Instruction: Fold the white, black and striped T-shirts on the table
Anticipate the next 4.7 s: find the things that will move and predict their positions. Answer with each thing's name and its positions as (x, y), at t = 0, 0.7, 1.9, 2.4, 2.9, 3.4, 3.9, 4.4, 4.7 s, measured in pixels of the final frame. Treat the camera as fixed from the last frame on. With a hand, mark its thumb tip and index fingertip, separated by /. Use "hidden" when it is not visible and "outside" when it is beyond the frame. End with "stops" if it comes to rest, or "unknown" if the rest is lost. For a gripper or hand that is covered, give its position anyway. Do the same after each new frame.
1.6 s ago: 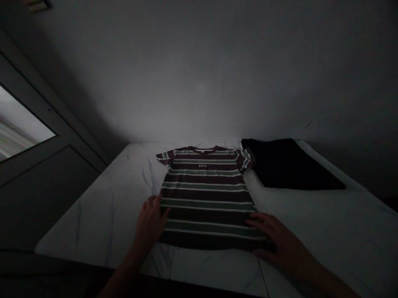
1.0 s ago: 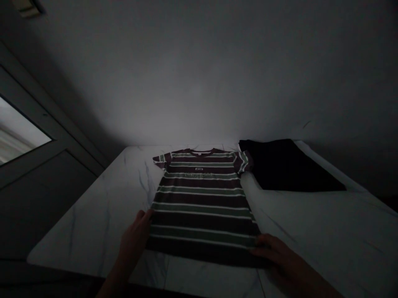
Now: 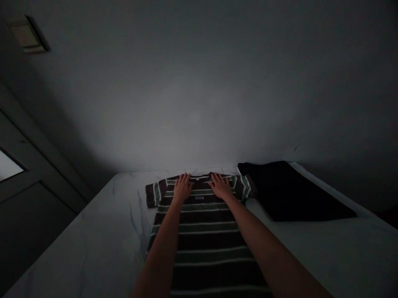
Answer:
striped T-shirt: (202, 228) (203, 230) (196, 233) (198, 243) (198, 243) (198, 243) (187, 242) (183, 232) (178, 234)
left hand: (188, 182)/(186, 174) (175, 190)/(174, 182) outside/(160, 294) outside outside outside/(190, 269) (143, 260)/(141, 247) (136, 235)/(136, 232) (116, 276)/(116, 271)
right hand: (209, 181)/(211, 174) (230, 184)/(239, 179) outside outside outside/(209, 278) outside (160, 190)/(156, 188) (160, 178)/(156, 179) (159, 179)/(155, 179)

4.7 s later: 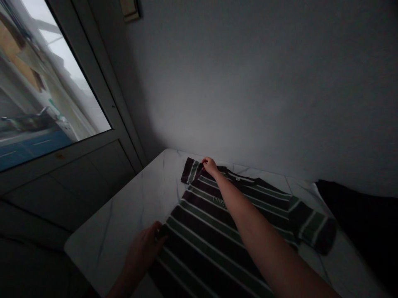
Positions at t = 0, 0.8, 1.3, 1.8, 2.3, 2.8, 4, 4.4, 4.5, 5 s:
striped T-shirt: (215, 225) (235, 241) (237, 243) (234, 237) (236, 238) (236, 238) (243, 251) (226, 238) (227, 239) (231, 240)
left hand: (163, 236)/(163, 232) (168, 276)/(180, 280) (164, 279)/(179, 282) (175, 257)/(178, 245) (178, 256)/(186, 242) (211, 274)/(219, 270) unknown
right hand: (204, 164)/(200, 163) (225, 174)/(225, 173) (242, 177)/(241, 179) (231, 179)/(229, 174) (227, 287)/(226, 247) outside outside outside outside outside

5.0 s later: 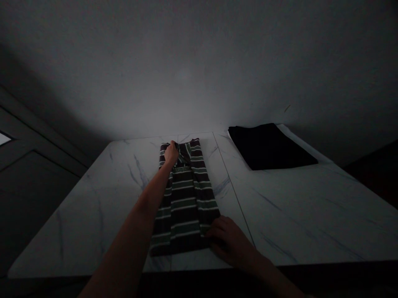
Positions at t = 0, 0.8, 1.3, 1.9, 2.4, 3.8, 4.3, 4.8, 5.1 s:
striped T-shirt: (183, 190) (185, 188) (183, 188) (183, 189) (183, 190) (180, 156) (181, 156) (182, 159) (196, 176)
left hand: (175, 150)/(176, 145) (199, 218)/(197, 218) (196, 223)/(197, 224) (179, 233)/(185, 226) (151, 246)/(169, 237) (177, 152)/(176, 143) (177, 172)/(176, 162) (162, 174)/(159, 171) (176, 200)/(177, 191)
right hand: (214, 241)/(206, 239) (186, 163)/(186, 161) (187, 159)/(188, 159) (209, 231)/(195, 204) (224, 228)/(210, 234) (183, 148)/(186, 140) (186, 173)/(184, 162) (202, 171)/(204, 164) (222, 195)/(221, 187)

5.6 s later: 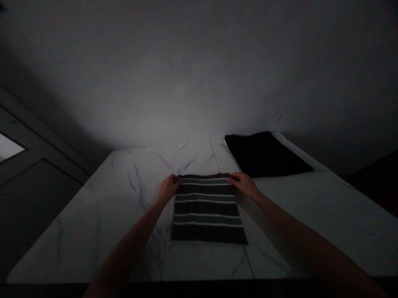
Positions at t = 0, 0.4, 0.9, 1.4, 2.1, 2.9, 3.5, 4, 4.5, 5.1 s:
striped T-shirt: (206, 205) (204, 203) (205, 202) (205, 202) (203, 200) (203, 206) (241, 161) (257, 155) stops
left hand: (181, 179)/(178, 180) (178, 179)/(177, 178) (178, 176)/(177, 171) (177, 177)/(177, 172) (205, 225)/(208, 203) (183, 192)/(178, 187) (215, 152)/(211, 140) (238, 153)/(232, 143) (252, 145)/(241, 136) (254, 147)/(240, 139)
right hand: (225, 178)/(228, 179) (227, 174)/(226, 176) (226, 175)/(228, 170) (227, 178)/(227, 169) (206, 222)/(205, 197) unknown

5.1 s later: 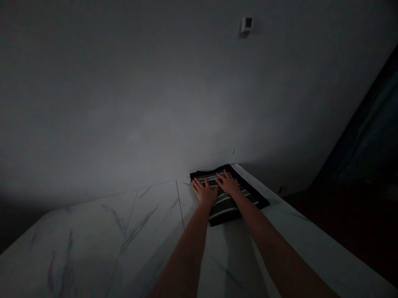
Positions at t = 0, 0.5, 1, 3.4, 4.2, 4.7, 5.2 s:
striped T-shirt: (224, 196) (224, 196) (224, 196) (225, 200) outside outside outside
black T-shirt: (256, 199) (256, 199) (256, 199) (239, 223) outside stops
white T-shirt: (254, 181) (254, 181) (254, 181) (241, 188) outside stops
left hand: (217, 188)/(205, 179) outside outside (215, 205)/(208, 199) outside (26, 283)/(34, 279) unknown
right hand: (216, 181)/(217, 175) (256, 265)/(248, 244) (241, 281)/(239, 252) (251, 202)/(250, 206) outside (129, 246)/(125, 250) outside

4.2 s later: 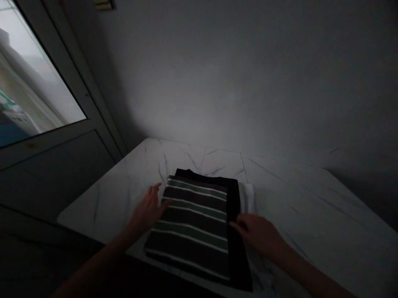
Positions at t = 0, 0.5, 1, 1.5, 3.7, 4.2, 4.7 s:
striped T-shirt: (193, 223) (190, 212) (139, 112) (156, 180) stops
black T-shirt: hidden hidden hidden hidden (193, 159) (115, 114) (125, 193)
left hand: (171, 197)/(165, 184) (166, 165)/(167, 165) unknown
right hand: (232, 221)/(235, 226) (220, 176)/(221, 177) (145, 125)/(144, 122) (197, 195)/(193, 192) (210, 140)/(207, 137) (117, 128)/(112, 118) (174, 202)/(170, 200)

